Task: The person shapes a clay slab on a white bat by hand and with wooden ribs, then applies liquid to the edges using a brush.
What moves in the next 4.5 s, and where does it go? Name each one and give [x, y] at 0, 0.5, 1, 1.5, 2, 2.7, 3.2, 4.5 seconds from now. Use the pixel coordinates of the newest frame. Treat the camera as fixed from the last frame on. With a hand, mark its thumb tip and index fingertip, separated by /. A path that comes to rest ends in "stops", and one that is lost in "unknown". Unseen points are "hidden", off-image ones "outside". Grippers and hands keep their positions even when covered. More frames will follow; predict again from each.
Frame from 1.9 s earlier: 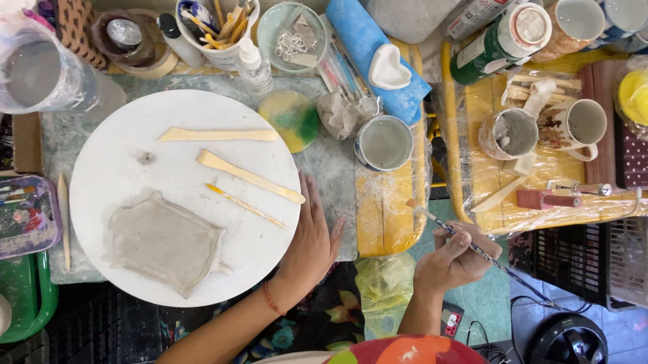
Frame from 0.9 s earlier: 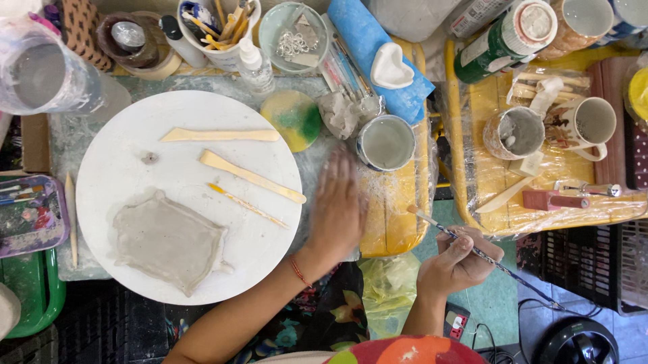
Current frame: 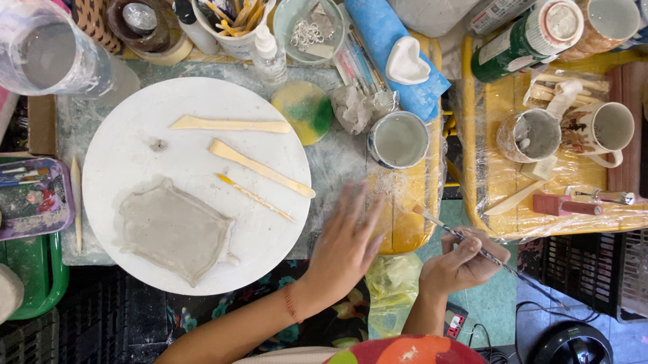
blue-handled paintbrush: [484, 253] [480, 262] [473, 259] [459, 253] [453, 157] [437, 136] [436, 135] [437, 142]
left hand: [380, 236]/[378, 195] [407, 237]/[376, 184] [327, 282]/[317, 231] [384, 246]/[380, 200] [369, 219]/[367, 217] [366, 221]/[370, 217] [363, 220]/[376, 204] [365, 221]/[355, 180]
right hand: [480, 239]/[481, 237] [489, 254]/[482, 248] [479, 251]/[473, 246] [458, 245]/[455, 242] [429, 151]/[434, 156] [409, 132]/[416, 135] [412, 134]/[418, 133] [414, 138]/[421, 139]

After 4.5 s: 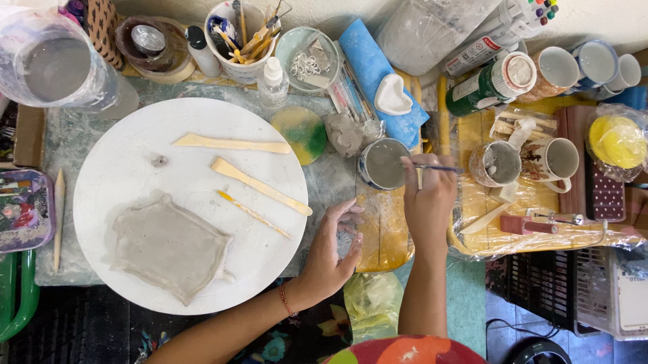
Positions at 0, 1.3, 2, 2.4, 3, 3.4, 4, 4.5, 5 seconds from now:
gray clay slab dish: [170, 248] [170, 248] [170, 248] [170, 248] [147, 233] [151, 189] [173, 182] [207, 212] [203, 217]
round white bat: [190, 206] [190, 206] [190, 206] [191, 207] [185, 212] [180, 216] [167, 219] stops
blue-handled paintbrush: [425, 166] [454, 195] [447, 192] [446, 191] [438, 186] [437, 186] [443, 190] [323, 261] [300, 275]
wooden rib tool with angled tip: [231, 144] [231, 144] [231, 144] [231, 144] [240, 179] [229, 248] stops
wooden rib tool with flared tip: [261, 187] [261, 187] [261, 187] [261, 187] [224, 241] [99, 354] stops
small yellow paintbrush: [254, 214] [254, 214] [254, 214] [254, 214] [188, 264] [6, 343] stops
left hand: [362, 238]/[353, 199] [365, 242]/[377, 226] [247, 320]/[197, 271] [203, 296]/[84, 241] [154, 304]/[61, 228] [187, 229]/[56, 165] [193, 224]/[100, 143] [222, 264]/[108, 180] [222, 269]/[127, 192]
right hand: [405, 162]/[410, 164] [436, 178]/[434, 180] [447, 188]/[448, 189] [436, 184]/[435, 185] [429, 179]/[429, 180] [425, 178]/[425, 178] [439, 179]/[437, 181] [349, 283]/[348, 255] [327, 289]/[330, 260]

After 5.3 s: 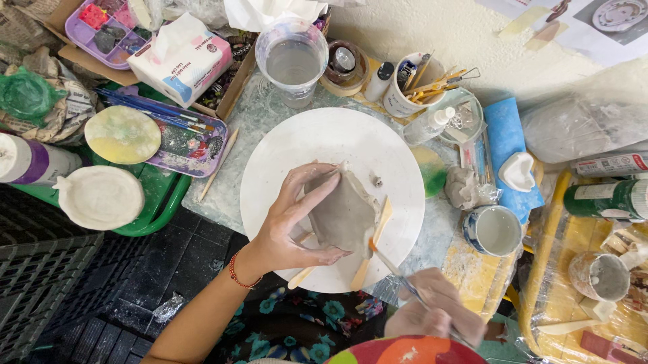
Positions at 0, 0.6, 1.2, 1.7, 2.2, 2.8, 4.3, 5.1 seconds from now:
gray clay slab dish: [342, 210] [341, 211] [340, 209] [343, 214] [341, 218] [334, 223] [333, 227] [318, 191]
blue-handled paintbrush: [413, 291] [426, 301] [418, 294] [429, 291] [461, 292] [469, 246] [472, 260] [418, 193]
left hand: [344, 256]/[339, 179] [345, 256]/[323, 171] [344, 252]/[324, 172] [341, 262]/[340, 184] [330, 264]/[346, 194] [322, 263]/[345, 194] [321, 270]/[350, 216] [299, 199]/[304, 180]
right hand: [441, 314]/[437, 295] [454, 327]/[456, 301] [432, 313]/[436, 300] [458, 324]/[456, 297] [481, 304]/[478, 280] [462, 242]/[445, 236] [474, 263]/[464, 254] [420, 200]/[405, 171]

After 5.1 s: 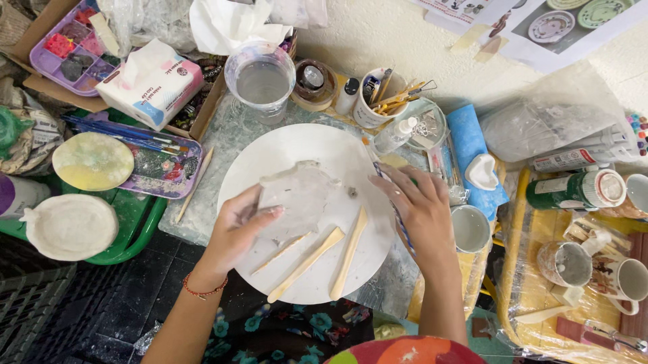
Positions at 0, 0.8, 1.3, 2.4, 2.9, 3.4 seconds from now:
gray clay slab dish: [296, 201] [257, 185] [260, 185] [283, 188] [263, 196] [320, 215]
blue-handled paintbrush: [390, 197] [374, 173] stops
wooden rib tool with angled tip: [349, 252] [349, 252] [359, 232] hidden [404, 239] [404, 239]
wooden rib tool with flared tip: [306, 264] [285, 256] [313, 289] hidden [399, 252] [399, 252]
small yellow paintbrush: [280, 253] [277, 253] [296, 283] hidden [412, 237] [412, 237]
left hand: [277, 211]/[281, 192] [240, 180]/[252, 165] [240, 183]/[253, 168] [261, 194]/[259, 165] [276, 212]/[268, 186] [312, 231]/[340, 214]
right hand: [393, 204]/[377, 177] [299, 259]/[292, 238] [317, 269]/[312, 260] [394, 240]/[408, 229] [429, 224]/[441, 213] [432, 189]/[452, 164]

